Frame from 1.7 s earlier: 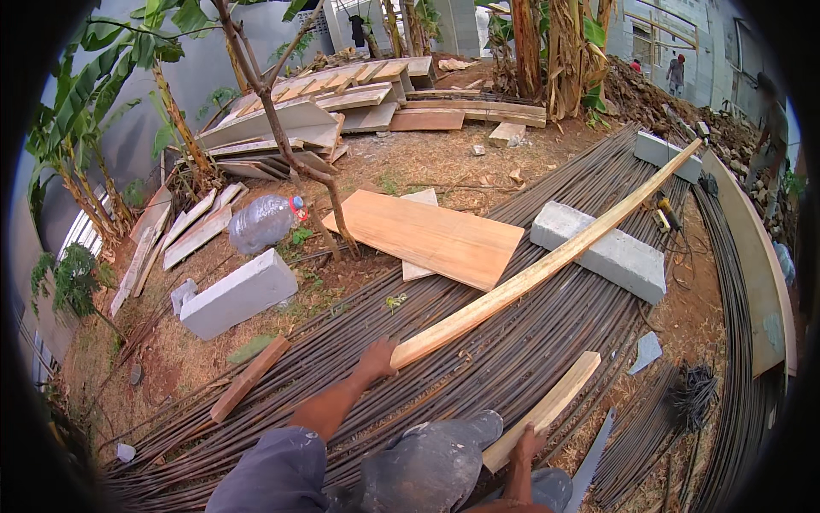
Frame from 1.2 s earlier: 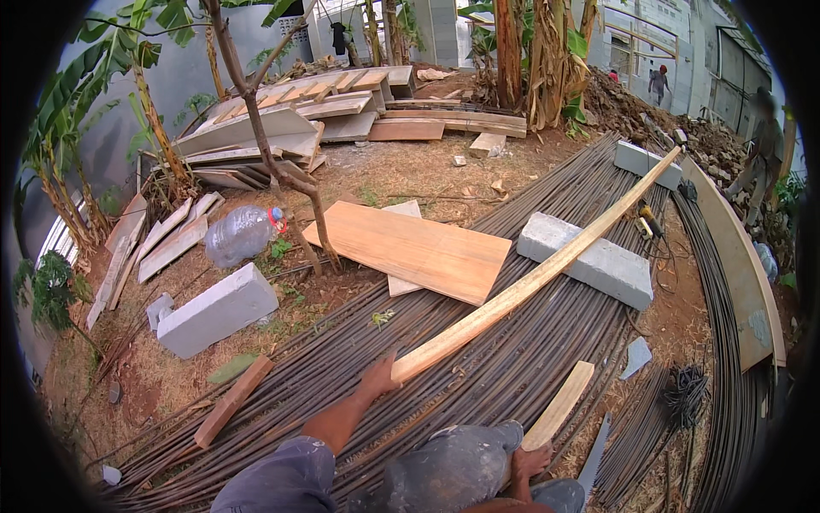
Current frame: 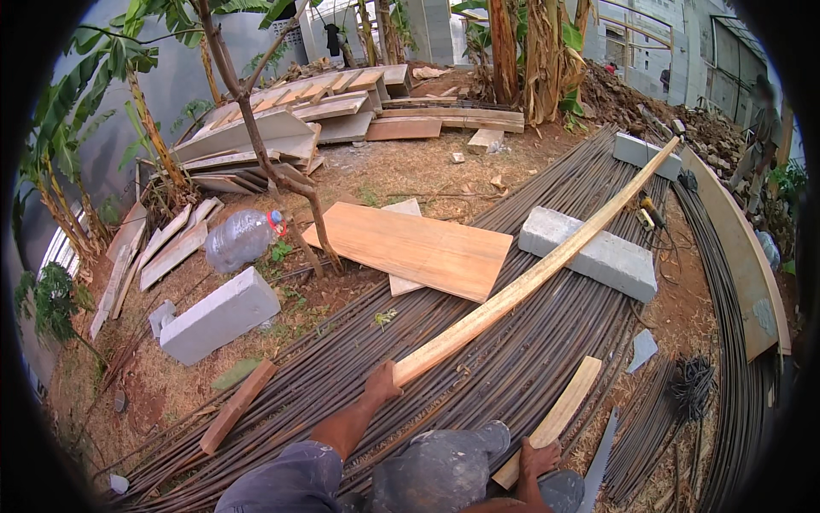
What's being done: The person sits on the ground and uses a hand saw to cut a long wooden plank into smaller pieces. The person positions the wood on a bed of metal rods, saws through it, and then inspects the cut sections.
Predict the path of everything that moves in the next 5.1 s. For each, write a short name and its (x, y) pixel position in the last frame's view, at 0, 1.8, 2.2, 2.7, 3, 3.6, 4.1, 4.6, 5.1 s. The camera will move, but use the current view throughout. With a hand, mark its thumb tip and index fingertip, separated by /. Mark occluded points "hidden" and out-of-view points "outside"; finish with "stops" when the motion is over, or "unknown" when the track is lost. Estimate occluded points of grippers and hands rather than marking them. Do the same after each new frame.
long wooden plank: (538, 274) (537, 278) (538, 276) (545, 273) (547, 271) (543, 302) (545, 297) (537, 323) (537, 323)
short wooden piece: hidden (553, 424) (553, 422) (556, 423) (553, 423) (552, 421) (552, 419) (606, 404) (654, 371)
left hand: (402, 395)/(389, 364) (401, 396)/(390, 370) (401, 396)/(390, 369) (400, 391)/(389, 366) (398, 400)/(389, 374) (415, 427)/(407, 403) (411, 427)/(405, 398) (401, 447)/(389, 415) (380, 463)/(371, 442)

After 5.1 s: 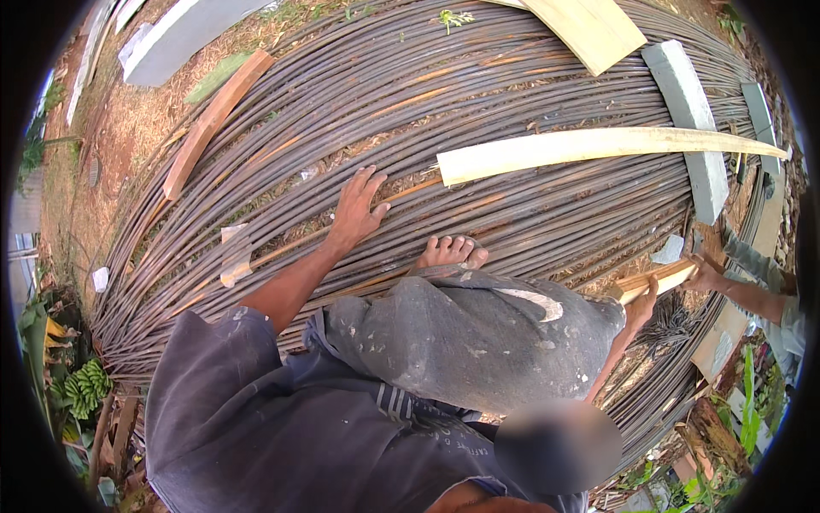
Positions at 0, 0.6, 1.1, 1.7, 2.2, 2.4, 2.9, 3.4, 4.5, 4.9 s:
long wooden plank: (615, 141) (622, 148) (639, 138) (650, 175) (652, 225) (659, 236) (715, 269) (716, 268) (693, 219) (696, 206)
left hand: (388, 206)/(386, 175) (464, 194)/(458, 147) (461, 178)/(461, 156) (501, 251)/(491, 218) (538, 314)/(525, 290) (555, 361)/(547, 319) outside/(651, 442) outside/(658, 463) (649, 416)/(623, 350) (685, 368)/(647, 369)
right hand: (651, 280)/(644, 280) (603, 237)/(596, 233) (534, 236)/(528, 237) (541, 231)/(528, 232) (594, 293)/(568, 252) (627, 325)/(611, 275) (722, 427)/(730, 402) (722, 430)/(729, 408) (670, 370)/(673, 320) (713, 379)/(712, 324)

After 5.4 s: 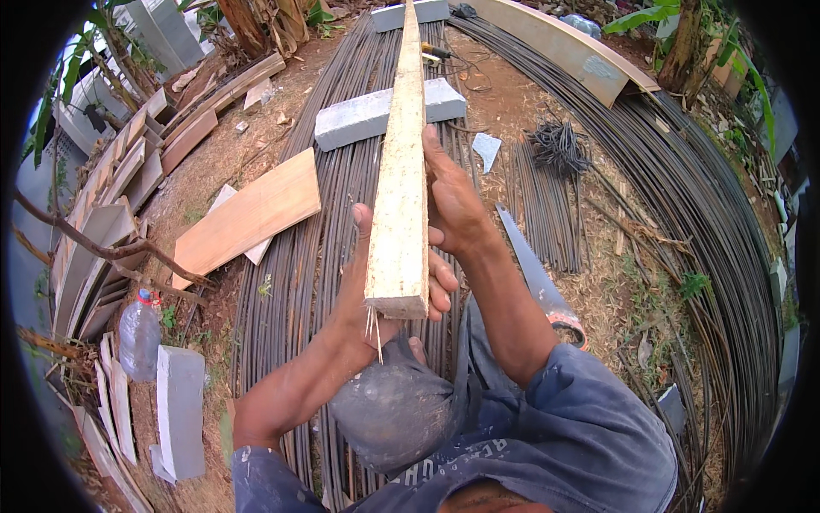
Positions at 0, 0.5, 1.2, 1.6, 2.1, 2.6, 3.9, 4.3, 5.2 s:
long wooden plank: (405, 141) (393, 134) (407, 132) (394, 128) (390, 123) (427, 147) (376, 152) (377, 157) (390, 154)
hand saw with orange handle: (538, 280) (538, 280) (538, 280) (538, 280) (538, 280) (538, 280) (522, 247) (540, 266) (551, 289)
left hand: (352, 209)/(437, 237) (318, 201)/(434, 212) (340, 199)/(446, 222) (313, 196)/(435, 204) (310, 201)/(436, 211) (412, 273)/(408, 295) (368, 326)/(349, 316) (373, 326)/(352, 307) (394, 341)/(362, 314)
right hand: (434, 124)/(378, 146) (421, 110)/(370, 125) (436, 113)/(382, 131) (421, 105)/(370, 120) (420, 109)/(370, 123) (442, 243)/(431, 246) (523, 263)/(529, 260) (554, 308)/(564, 304) (557, 356)/(564, 349)

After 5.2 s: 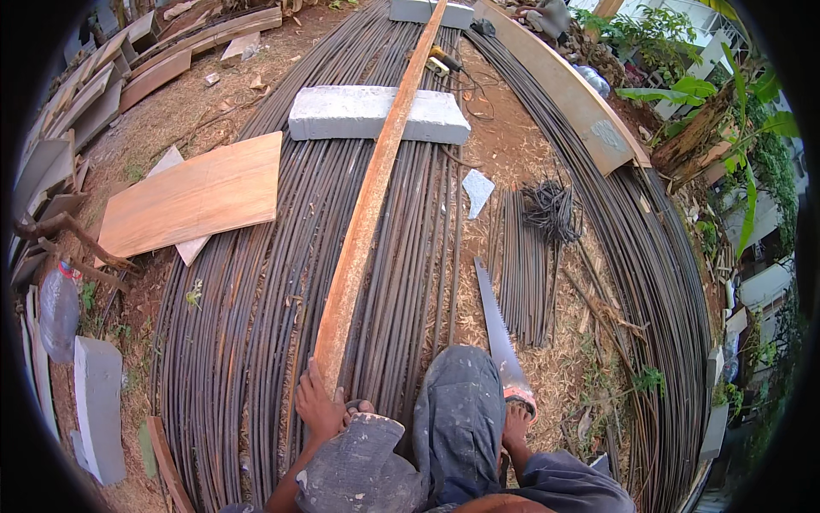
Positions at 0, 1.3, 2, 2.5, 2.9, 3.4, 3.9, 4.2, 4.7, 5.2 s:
long wooden plank: (378, 173) (383, 117) stops
hand saw with orange handle: (504, 349) (599, 485) (641, 201) (627, 157) (588, 93) (573, 57) (563, 58) (551, 40) (531, 13) outside
left hand: (340, 393)/(308, 360) (210, 297)/(205, 284) (503, 71)/(485, 85) outside/(481, 3) (479, 18)/(471, 23) outside/(488, 3) outside outside outside/(450, 2) outside
right hand: (499, 417)/(506, 411) (629, 471)/(611, 484) (664, 185)/(665, 203) (632, 117)/(636, 137) (595, 69)/(599, 81) (576, 39)/(584, 48) (562, 39)/(569, 47) (551, 21)/(557, 29) outside/(539, 6) outside

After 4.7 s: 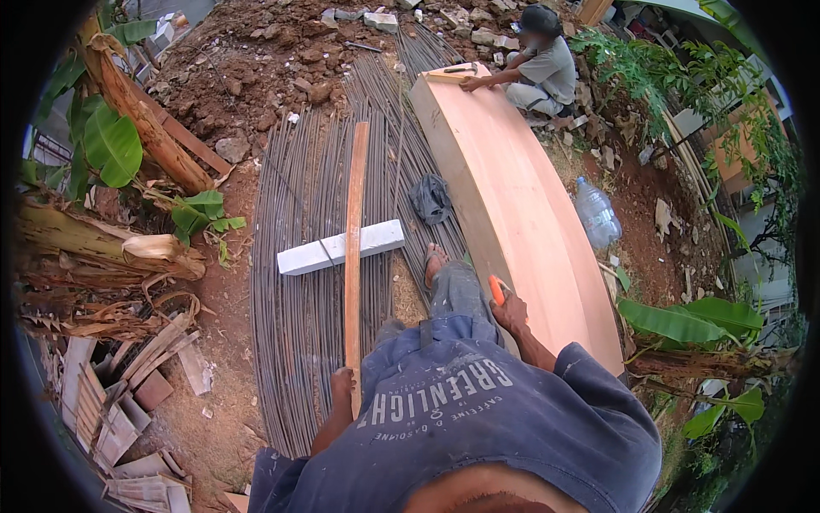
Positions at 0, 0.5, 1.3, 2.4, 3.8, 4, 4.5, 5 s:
hand saw with orange handle: (492, 282) (428, 272) (422, 287) (418, 284) (414, 284) (416, 283) (430, 261) (431, 219)
left hand: (350, 370)/(352, 369) (327, 350)/(327, 348) (331, 378)/(335, 378) (324, 377)/(326, 375) (322, 383)/(324, 380) (323, 382)/(325, 380) (358, 382)/(362, 380) (409, 390)/(407, 384)
right hand: (492, 303)/(502, 298) (449, 319)/(459, 313) (439, 329)/(447, 318) (430, 325)/(441, 314) (425, 324)/(435, 311) (426, 323)/(436, 310) (442, 307)/(454, 302) (433, 243)/(444, 242)

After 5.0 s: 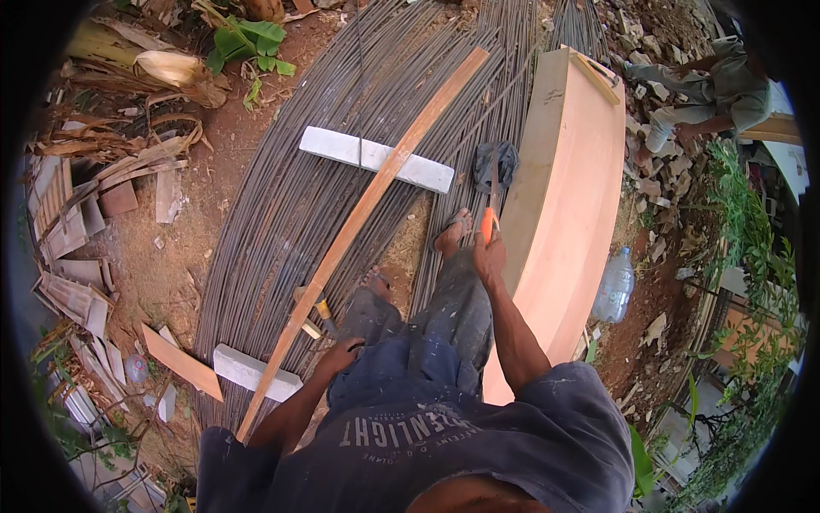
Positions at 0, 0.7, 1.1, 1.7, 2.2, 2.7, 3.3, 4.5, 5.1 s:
hand saw with orange handle: (492, 205) (446, 152) stops
left hand: (361, 350)/(362, 341) (411, 386)/(397, 374) (375, 341)/(371, 342) (337, 338)/(338, 338) (314, 293)/(317, 298) (321, 267)/(323, 269) (397, 265)/(391, 267) (455, 247)/(445, 243) (449, 246)/(441, 240)
right hand: (477, 230)/(487, 233) (416, 183)/(429, 180) (459, 239)/(466, 233) (480, 303)/(487, 306) (474, 315)/(471, 318) (489, 314)/(478, 316) (528, 261)/(523, 266) (501, 177)/(506, 181) (505, 181)/(510, 184)

